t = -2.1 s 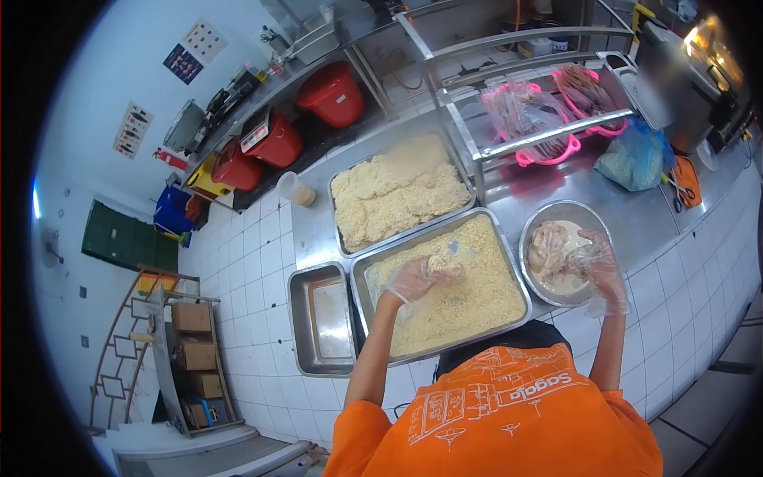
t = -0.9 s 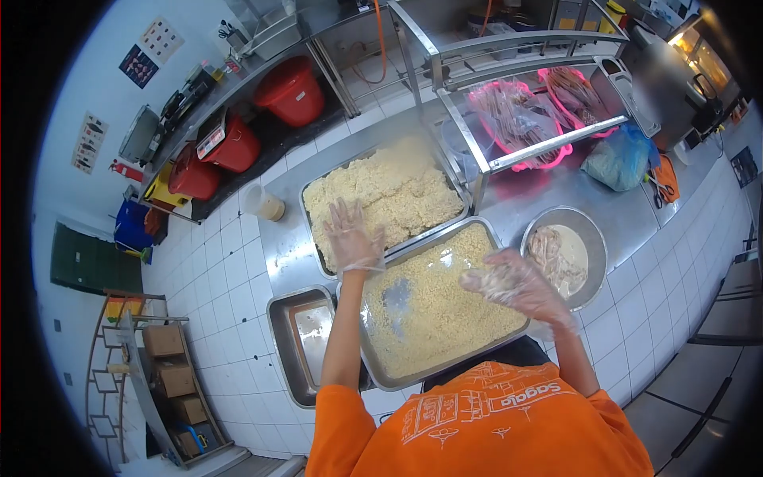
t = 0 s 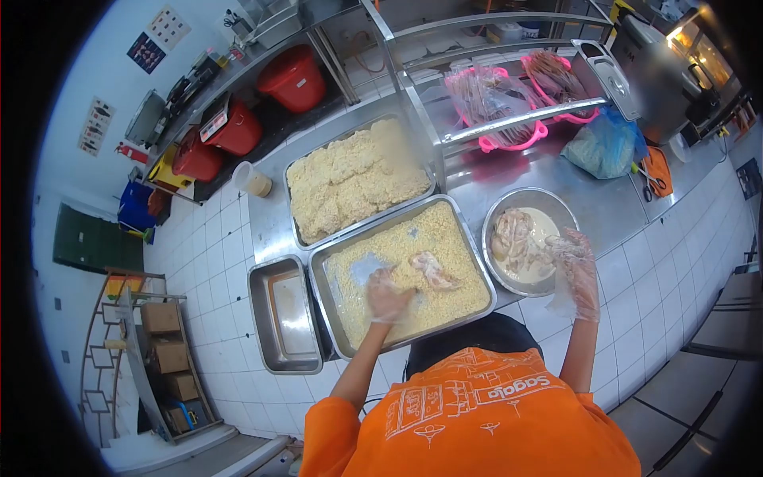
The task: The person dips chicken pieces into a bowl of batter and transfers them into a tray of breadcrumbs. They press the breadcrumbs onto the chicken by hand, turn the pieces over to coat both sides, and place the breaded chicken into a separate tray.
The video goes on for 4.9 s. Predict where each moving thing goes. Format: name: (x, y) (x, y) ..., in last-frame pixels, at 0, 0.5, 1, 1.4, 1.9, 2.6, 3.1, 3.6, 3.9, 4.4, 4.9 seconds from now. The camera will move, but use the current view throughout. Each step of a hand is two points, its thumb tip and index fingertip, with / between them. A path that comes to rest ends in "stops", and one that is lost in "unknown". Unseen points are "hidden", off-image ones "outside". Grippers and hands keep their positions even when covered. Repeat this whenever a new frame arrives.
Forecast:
chicken fillet piece: (434, 271) (434, 271) (413, 265) (408, 261) (408, 261) hidden hidden (411, 255) (412, 244) hidden hidden
left hand: (417, 291)/(393, 265) (438, 283)/(427, 248) (418, 285)/(408, 246) (430, 324)/(431, 300) (441, 293)/(433, 272) (455, 267)/(454, 237) (461, 266)/(458, 237) (426, 264)/(421, 249) (433, 252)/(432, 226) (428, 257)/(433, 232) (442, 272)/(439, 263)
right hand: (556, 251)/(563, 231) (553, 248)/(561, 227) (558, 252)/(565, 231) (552, 247)/(559, 226) (557, 248)/(564, 229) (552, 243)/(562, 224) (549, 257)/(545, 234) (541, 255)/(541, 228) (540, 260)/(542, 236) (545, 253)/(547, 226) (516, 249)/(534, 219)

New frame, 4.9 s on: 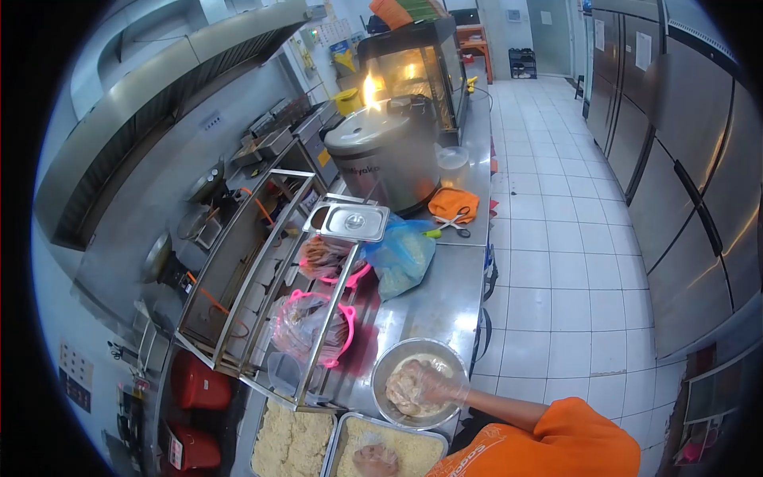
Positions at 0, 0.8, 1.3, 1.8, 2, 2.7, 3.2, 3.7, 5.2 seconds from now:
chicken fillet piece: hidden (373, 470) (369, 457) (369, 457) hidden hidden hidden (371, 453) (374, 476)
left hand: (394, 453)/(386, 451) (378, 474)/(355, 464) outside (366, 462)/(348, 461) (374, 449)/(352, 440) (394, 434)/(359, 419) (387, 447)/(362, 434) (382, 446)/(371, 442) (381, 461)/(352, 463)
right hand: (418, 395)/(405, 368) (418, 399)/(397, 380) (428, 390)/(406, 370) (426, 389)/(405, 367) (426, 389)/(407, 366) (418, 395)/(404, 381) (423, 396)/(410, 383) (417, 396)/(405, 381) (427, 397)/(414, 382)

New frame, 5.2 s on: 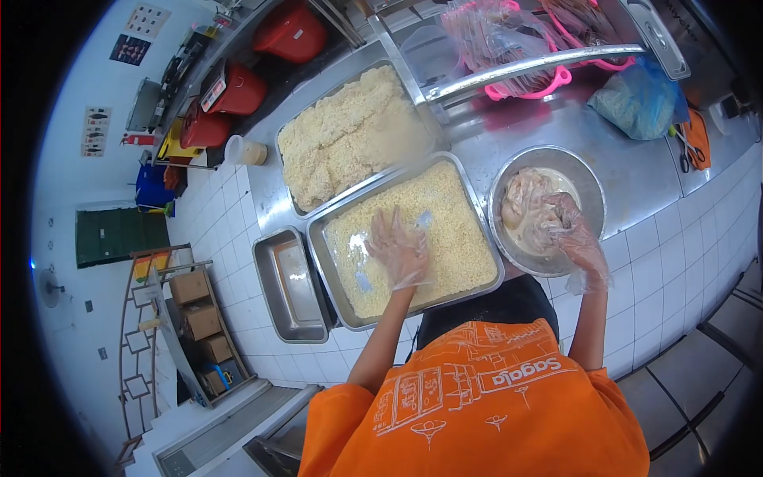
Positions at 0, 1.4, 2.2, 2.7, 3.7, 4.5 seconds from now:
chicken fillet piece: (399, 242) (401, 243) (322, 168) (341, 161) hidden hidden
battered chicken piece: hidden hidden (550, 239) (480, 253) (451, 235) (426, 228)
left hand: (423, 234)/(395, 209) (409, 262)/(395, 230) (338, 146)/(326, 139) (366, 150)/(339, 125) (429, 263)/(412, 230) (438, 247)/(415, 216)
right hand: (544, 236)/(550, 208) (549, 237)/(562, 206) (538, 248)/(556, 221) (448, 264)/(451, 226) (497, 207)/(505, 169) (558, 231)/(574, 202)

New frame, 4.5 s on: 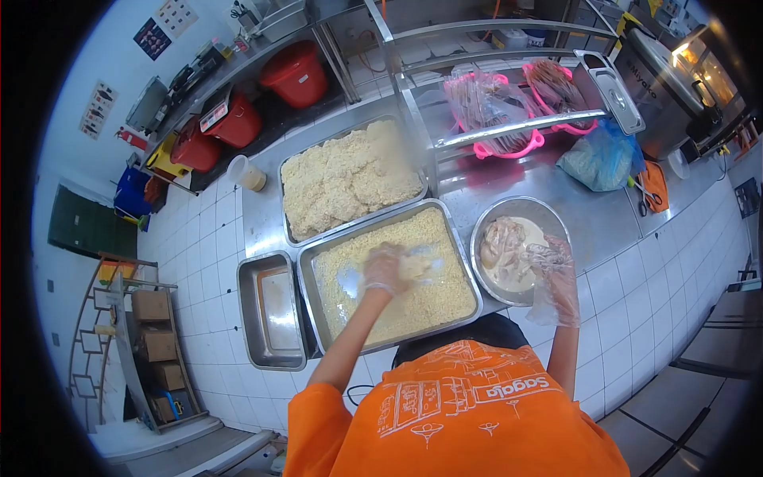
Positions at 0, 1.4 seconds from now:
left hand: (423, 281)/(403, 254) (404, 273)/(403, 251)

